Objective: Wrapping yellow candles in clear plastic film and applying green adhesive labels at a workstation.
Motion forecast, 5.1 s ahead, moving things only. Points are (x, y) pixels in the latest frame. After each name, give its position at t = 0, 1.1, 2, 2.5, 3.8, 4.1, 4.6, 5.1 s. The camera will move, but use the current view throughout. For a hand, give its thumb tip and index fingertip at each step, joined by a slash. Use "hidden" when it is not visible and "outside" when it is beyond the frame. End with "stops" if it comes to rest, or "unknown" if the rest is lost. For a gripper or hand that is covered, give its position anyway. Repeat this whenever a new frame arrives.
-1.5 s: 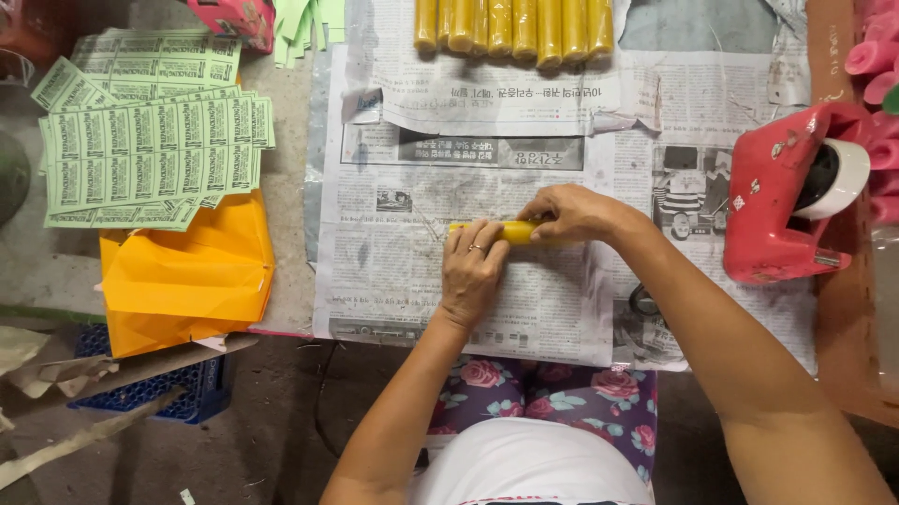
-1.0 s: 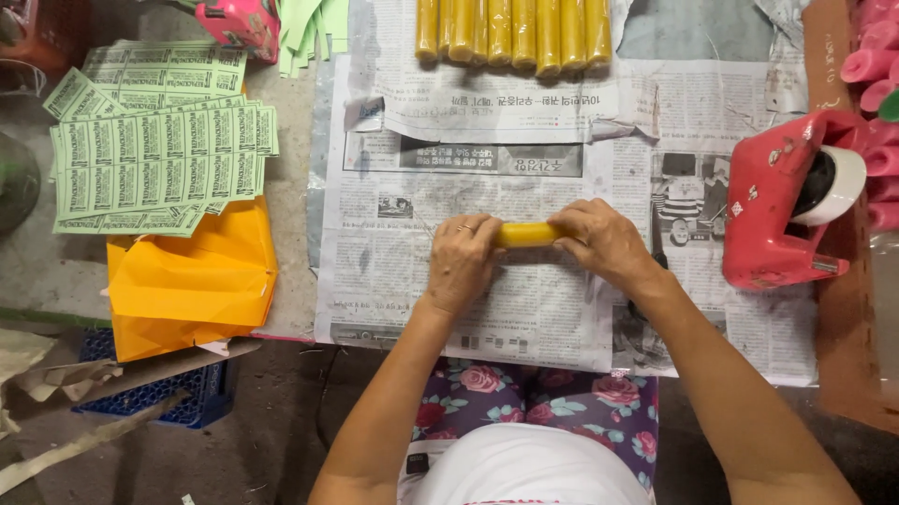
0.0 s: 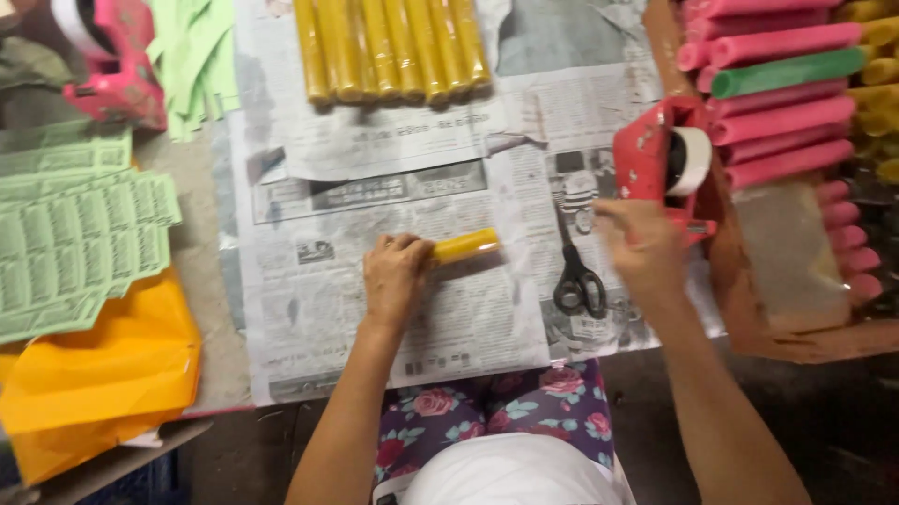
yellow candle in clear film: (447, 251) (447, 251) (440, 249) (437, 248) (432, 258) (429, 258) (438, 254) (457, 254)
left hand: (435, 261)/(435, 252) (430, 263)/(431, 249) (429, 250)/(431, 242) (429, 248)/(431, 240) (425, 231)/(423, 211) (436, 236)/(425, 217) (434, 253)/(431, 227) (454, 272)/(452, 226)
right hand: (602, 223)/(593, 207) (686, 249)/(705, 238) (470, 271)/(485, 229) (449, 252)/(476, 201) (449, 267)/(442, 249) (451, 267)/(443, 251) (448, 262)/(444, 250) (470, 266)/(470, 246)

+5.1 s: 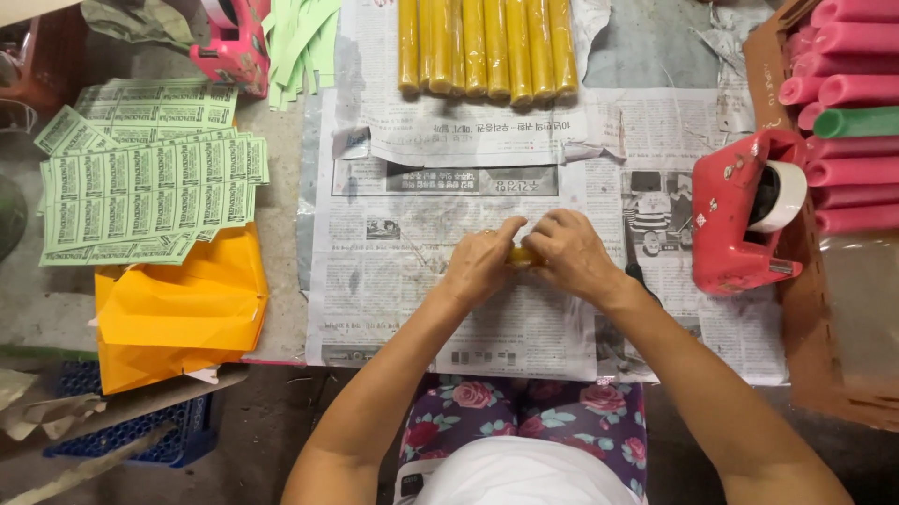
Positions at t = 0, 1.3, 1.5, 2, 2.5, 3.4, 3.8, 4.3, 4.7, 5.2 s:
yellow candle in clear film: (520, 255) (528, 241) (528, 241) (523, 241) (511, 242) (522, 237) (534, 235) (531, 216) (529, 217) (533, 211)
left hand: (513, 273)/(520, 226) (496, 249)/(515, 237) (497, 251)/(513, 237) (503, 255)/(512, 240) (500, 265)/(513, 249) (484, 268)/(511, 234) (536, 251)/(528, 229) (548, 237)/(529, 209) (550, 231)/(531, 220) (551, 212)/(528, 171)
right hand: (531, 269)/(534, 249) (778, 254)/(795, 232) (801, 256)/(830, 235) (712, 312)/(726, 305) (529, 238)/(550, 208) (527, 253)/(540, 199) (538, 262)/(567, 240) (780, 240)/(812, 211) (774, 241)/(811, 212) (720, 288)/(755, 277)

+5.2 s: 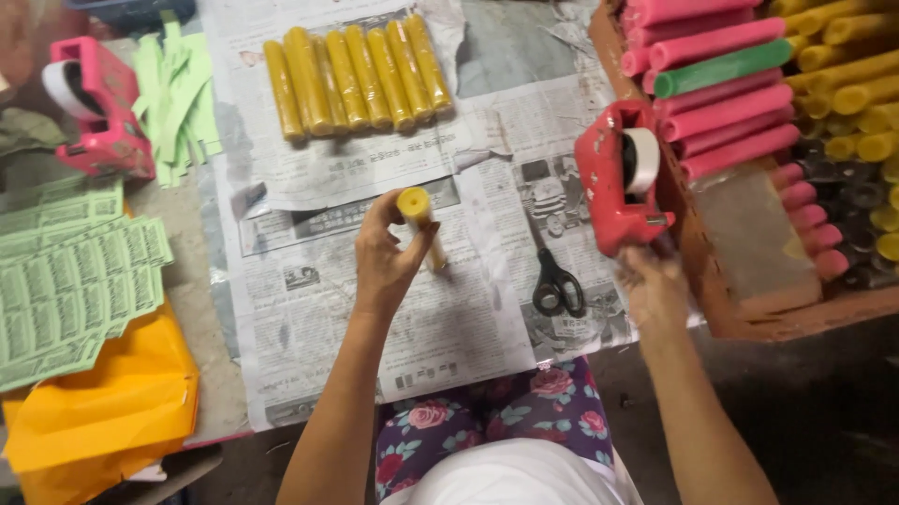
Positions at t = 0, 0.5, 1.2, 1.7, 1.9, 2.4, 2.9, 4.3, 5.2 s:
yellow candle in clear film: (423, 227) (423, 227) (419, 225) (437, 236) (435, 241) (430, 229) (425, 228) (422, 221) (462, 241)
left hand: (439, 224)/(407, 192) (441, 228)/(419, 193) (435, 219)/(423, 183) (453, 251)/(432, 201) (454, 254)/(420, 188) (445, 244)/(428, 207) (448, 234)/(422, 212) (455, 222)/(425, 178) (477, 265)/(444, 193)
right hand: (626, 250)/(653, 232) (494, 238)/(496, 194) (432, 204)/(445, 147) (428, 218)/(447, 131) (426, 214)/(431, 147) (670, 166)/(692, 127) (668, 216)/(696, 174) (450, 191)/(448, 152) (450, 206)/(447, 155)

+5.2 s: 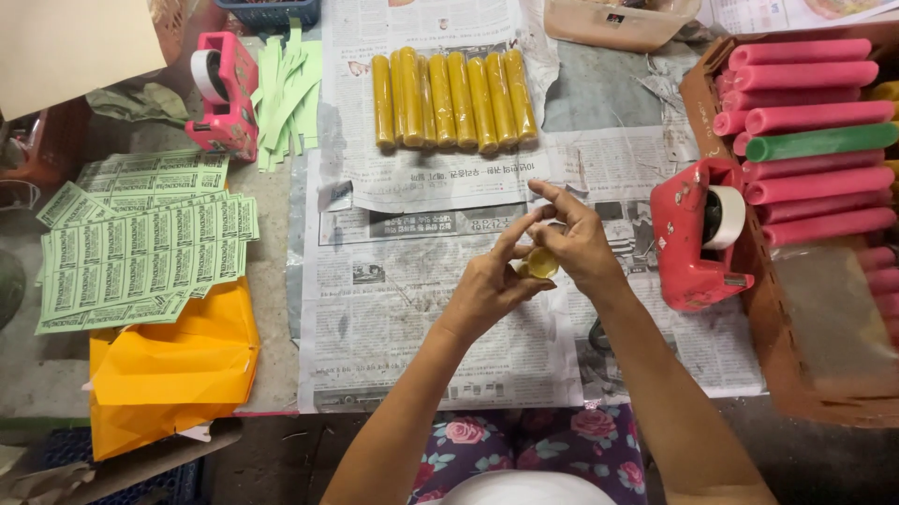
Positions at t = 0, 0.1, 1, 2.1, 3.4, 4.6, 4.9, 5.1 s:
yellow candle in clear film: (539, 264) (539, 264) (522, 243) (520, 252) (500, 242) (534, 273) (524, 270) (529, 266)
left hand: (555, 288)/(535, 215) (548, 283)/(545, 239) (545, 258)/(517, 218) (533, 255)/(520, 221) (499, 223)/(504, 194) (543, 292)/(518, 227) (537, 290)/(533, 249) (536, 284)/(533, 251)
right hand: (530, 228)/(536, 180) (528, 234)/(538, 185) (512, 278)/(520, 262) (749, 280)/(787, 247) (536, 205)/(538, 169) (525, 236)/(537, 183) (611, 227)/(620, 194) (775, 239)/(812, 215)

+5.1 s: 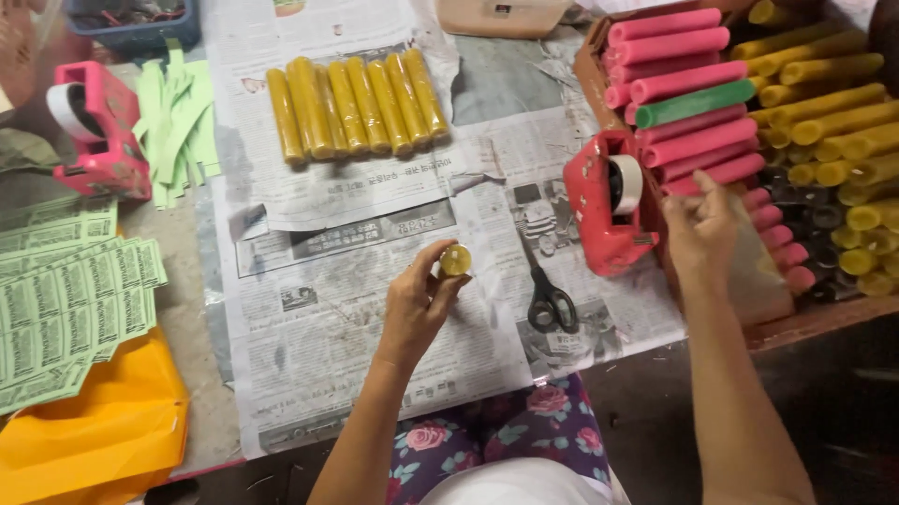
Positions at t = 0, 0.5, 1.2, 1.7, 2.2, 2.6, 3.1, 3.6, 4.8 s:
yellow candle in clear film: (454, 262) (449, 261) (445, 251) (440, 253) (457, 255) (464, 263) (368, 123) (342, 101) (341, 108)
left hand: (464, 279)/(455, 247) (461, 275)/(445, 243) (472, 258)/(434, 228) (474, 259)/(440, 213) (479, 263)/(469, 231) (469, 279)/(452, 240) (396, 165)/(387, 173) (364, 142)/(338, 122) (376, 318)/(363, 299)
right hand: (672, 198)/(698, 171) (647, 253)/(679, 219) (583, 285)/(613, 247) (478, 226)/(478, 185) (456, 236)/(487, 167) (455, 240)/(434, 218) (515, 271)/(508, 245) (775, 282)/(775, 256) outside

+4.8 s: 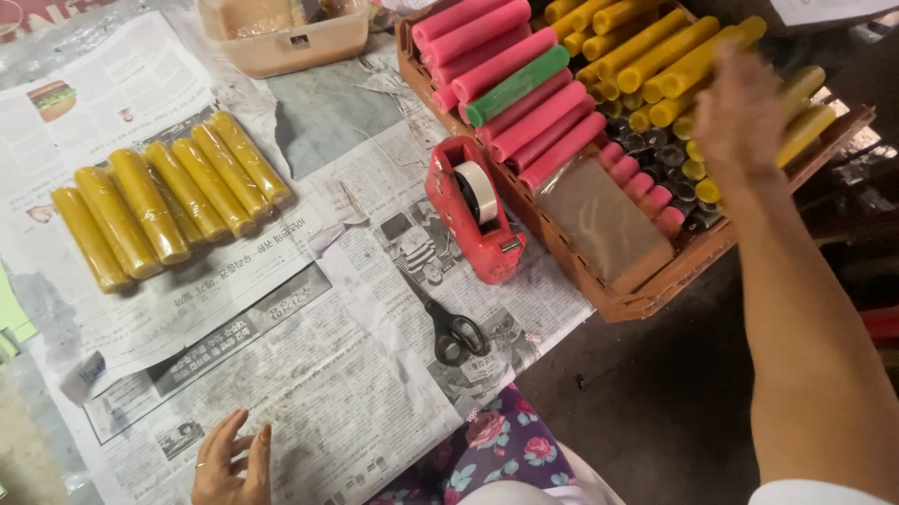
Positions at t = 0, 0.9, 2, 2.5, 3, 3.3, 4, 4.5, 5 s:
yellow candle: hidden (385, 325) (362, 338) (383, 333) (372, 341) (375, 354) (413, 325) (418, 313) (423, 304)
black-handled scissors: (444, 320) (444, 320) (444, 320) (444, 328) (439, 311) (460, 286) (440, 308) (447, 299) (452, 301)
left hand: (266, 428)/(245, 413) (359, 340)/(409, 325) (396, 366)/(381, 350) (425, 364)/(402, 350) (425, 367)/(397, 362) (390, 368)/(398, 362) (396, 333)/(424, 333) (401, 318)/(429, 325) (408, 308)/(431, 315)
right hand: (714, 94)/(718, 50) (435, 282)/(429, 249) (454, 330)/(443, 287) (452, 347)/(439, 286) (432, 307)/(432, 319) (446, 295)/(433, 276) (433, 320)/(455, 330) (443, 312)/(461, 325) (450, 318)/(466, 328)

